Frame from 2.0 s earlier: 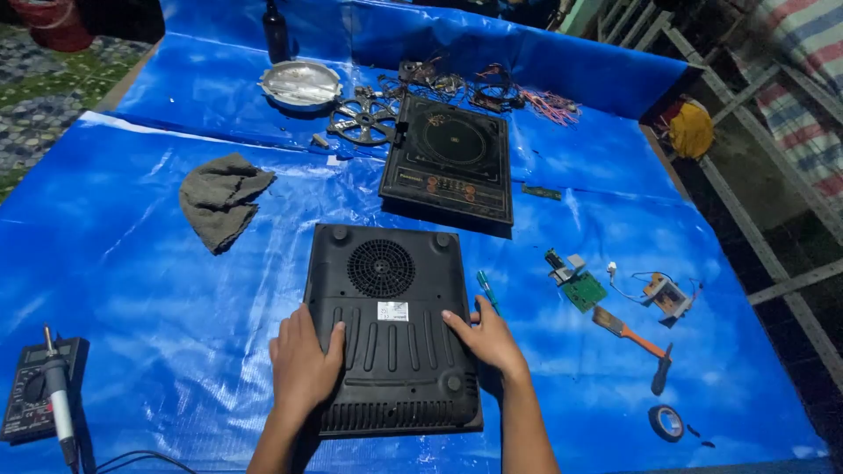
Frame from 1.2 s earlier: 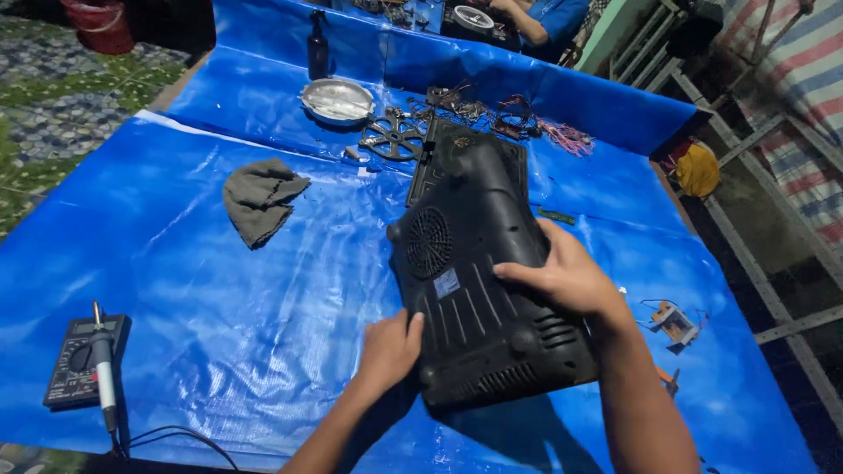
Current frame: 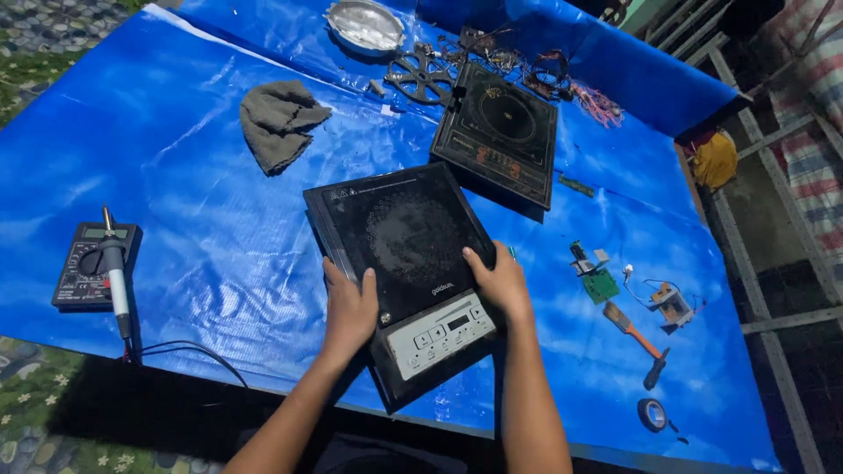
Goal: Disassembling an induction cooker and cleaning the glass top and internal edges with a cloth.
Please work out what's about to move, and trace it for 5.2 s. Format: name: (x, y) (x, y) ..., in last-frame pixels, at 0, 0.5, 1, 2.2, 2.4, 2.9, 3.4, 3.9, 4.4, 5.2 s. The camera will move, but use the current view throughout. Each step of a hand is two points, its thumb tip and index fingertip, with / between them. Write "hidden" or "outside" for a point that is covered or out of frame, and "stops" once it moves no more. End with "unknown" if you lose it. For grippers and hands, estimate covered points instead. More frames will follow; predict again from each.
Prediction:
black cooker base with circuit boards: hidden hidden hidden hidden hidden hidden (336, 239) (358, 254) (349, 250) (273, 155)
black glass cooker top with silver control panel: (408, 279) (386, 266) (362, 256) (350, 245) (361, 255) (397, 264) (467, 267) (536, 289) (559, 297) (629, 264)
left hand: (366, 269)/(329, 260) (331, 227)/(304, 230) (300, 219)/(281, 228) (270, 197)/(263, 206) (278, 200)/(273, 197) (330, 217)/(319, 206) (345, 291)/(340, 259) (449, 365)/(451, 321) (399, 344)/(455, 306) (303, 264)/(351, 213)
right hand: (458, 249)/(487, 244) (444, 279)/(467, 270) (435, 267)/(443, 262) (436, 270)/(442, 250) (445, 274)/(444, 250) (474, 275)/(468, 251) (529, 294)/(529, 275) (600, 323)/(605, 304) (613, 333)/(619, 317) (655, 313)/(700, 291)

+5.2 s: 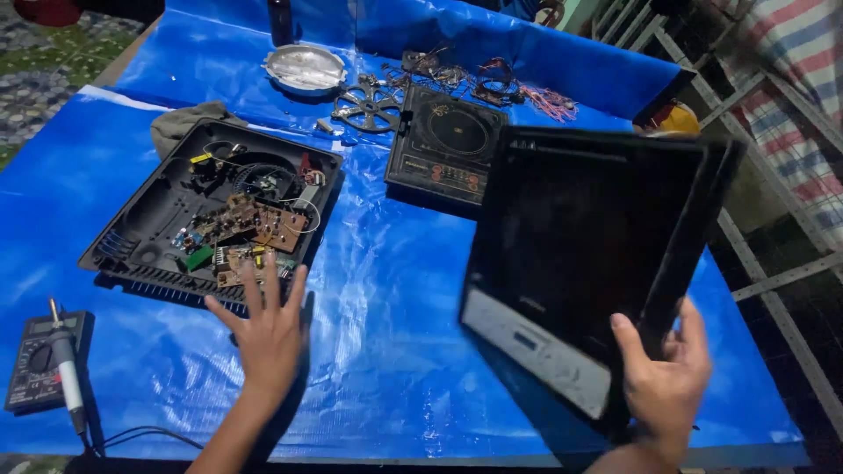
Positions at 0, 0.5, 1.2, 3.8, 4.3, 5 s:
black glass cooker top with silver control panel: (586, 270) (450, 322) (427, 319) (422, 306) (436, 353) (445, 358)
grey cloth: (182, 124) (182, 124) (182, 124) (298, 117) (371, 271) (405, 314)
left hand: (267, 323)/(304, 264) (291, 321)/(299, 290) (355, 351)/(334, 320) (363, 352)/(341, 329) (352, 307)/(335, 298) (353, 334)/(358, 333)
right hand: (619, 317)/(659, 287) (479, 377)/(452, 371) (447, 383)/(431, 353) (336, 114)/(325, 103) (386, 264)/(386, 257) (414, 295)/(410, 264)

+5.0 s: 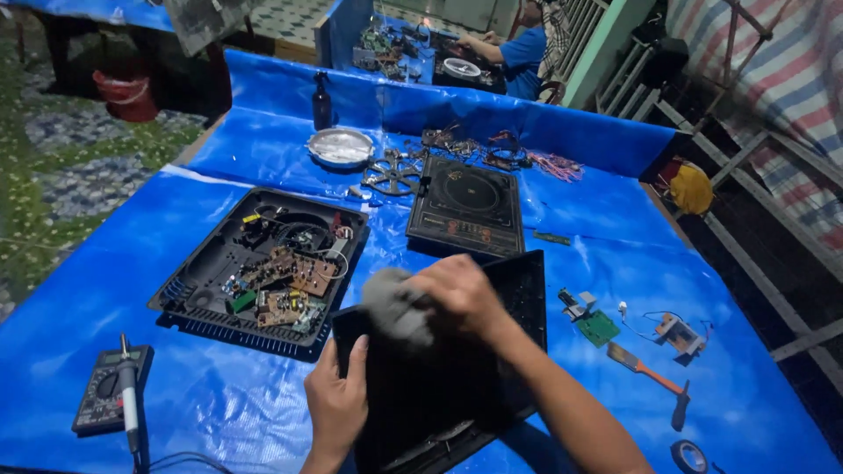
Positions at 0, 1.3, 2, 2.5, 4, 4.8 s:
black glass cooker top with silver control panel: (441, 369) (439, 318) (441, 325) (438, 323) (432, 310) (433, 305)
grey cloth: (398, 307) (486, 294) (497, 287) (417, 275) (422, 259) (424, 250)
left hand: (363, 344)/(367, 346) (368, 357)/(365, 338) (369, 363)/(372, 346) (370, 362)/(369, 345) (364, 356)/(364, 339) (365, 354)/(368, 337)
right hand: (412, 309)/(409, 284) (498, 249)/(490, 245) (519, 245)/(502, 249) (437, 310)/(424, 295) (458, 260)/(451, 274) (461, 260)/(457, 269)

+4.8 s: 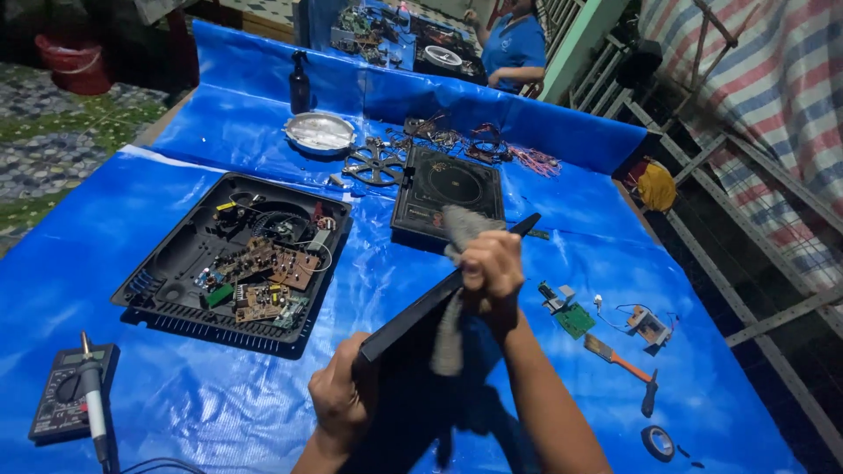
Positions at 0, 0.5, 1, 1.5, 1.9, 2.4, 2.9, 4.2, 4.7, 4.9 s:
black glass cooker top with silver control panel: (437, 305) (434, 302) (431, 301) (427, 297) (429, 298) (432, 294) (432, 306) (438, 294) (461, 302) (457, 312)
grey cloth: (461, 257) (456, 247) (406, 256) (438, 243) (441, 245) (396, 269) (469, 233) (501, 286) (480, 230) (489, 244)
left hand: (369, 357)/(371, 339) (364, 355)/(365, 337) (365, 354)/(365, 338) (362, 347)/(359, 332) (365, 350)/(361, 337) (363, 355)/(354, 334) (367, 353)/(366, 338) (342, 356)/(334, 346) (381, 415)/(326, 342) (424, 393)/(365, 312)
right hand: (473, 261)/(465, 269) (469, 252)/(456, 271) (404, 298)/(403, 295) (433, 288)/(424, 261) (438, 292)/(428, 263) (403, 318)/(382, 299) (475, 266)/(469, 251) (525, 242)/(523, 231) (484, 232)/(485, 221) (492, 245)/(497, 241)

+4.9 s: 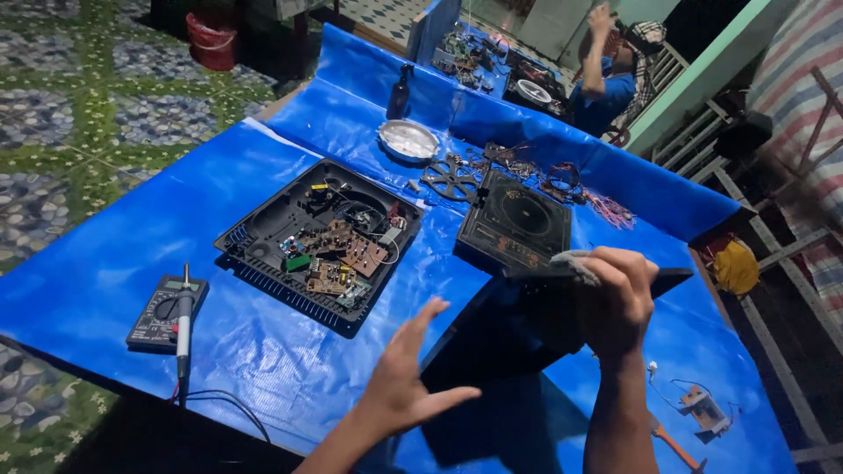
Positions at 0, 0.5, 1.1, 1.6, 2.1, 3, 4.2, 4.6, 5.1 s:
black glass cooker top with silver control panel: (527, 323) (559, 335) (564, 329) (564, 328) (569, 326) (567, 305) (571, 309) (545, 304) (514, 322)
grey cloth: (574, 266) (557, 290) (562, 282) (585, 275) (613, 264) (652, 244) (612, 325) (574, 284) (474, 289)
left hand: (476, 391)/(439, 301) (509, 348)/(508, 324) (506, 345)/(509, 324) (507, 340)/(516, 323) (516, 343)/(518, 325) (504, 331)/(509, 314) (491, 341)/(492, 322) (446, 359)/(426, 304) (448, 356)/(449, 335)
right hand: (577, 268)/(583, 265) (561, 302)/(562, 291) (584, 322)/(565, 286) (613, 310)/(560, 283) (640, 296)/(598, 270) (692, 252)/(665, 239) (668, 283)/(650, 276) (590, 257)/(588, 253) (475, 334)/(469, 301)

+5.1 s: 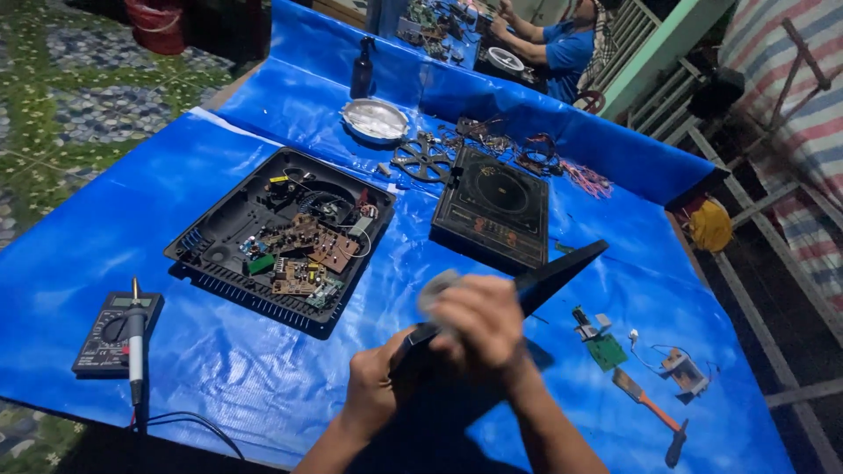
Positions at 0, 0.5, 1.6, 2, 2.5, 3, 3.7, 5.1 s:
grey cloth: (440, 292) (523, 266) (555, 246) (519, 257) (531, 249) (513, 248) hidden (585, 263)
left hand: (422, 358)/(423, 336) (421, 356)/(426, 333) (435, 372)/(436, 343) (431, 375)/(434, 346) (428, 369)/(430, 342) (420, 360)/(423, 338) stops
right hand: (443, 344)/(436, 305) (541, 277)/(521, 265) (561, 267)/(548, 261) (528, 314)/(506, 289) (547, 289)/(525, 269) (529, 294)/(518, 271) (578, 255)/(581, 230) (608, 256)/(613, 236)

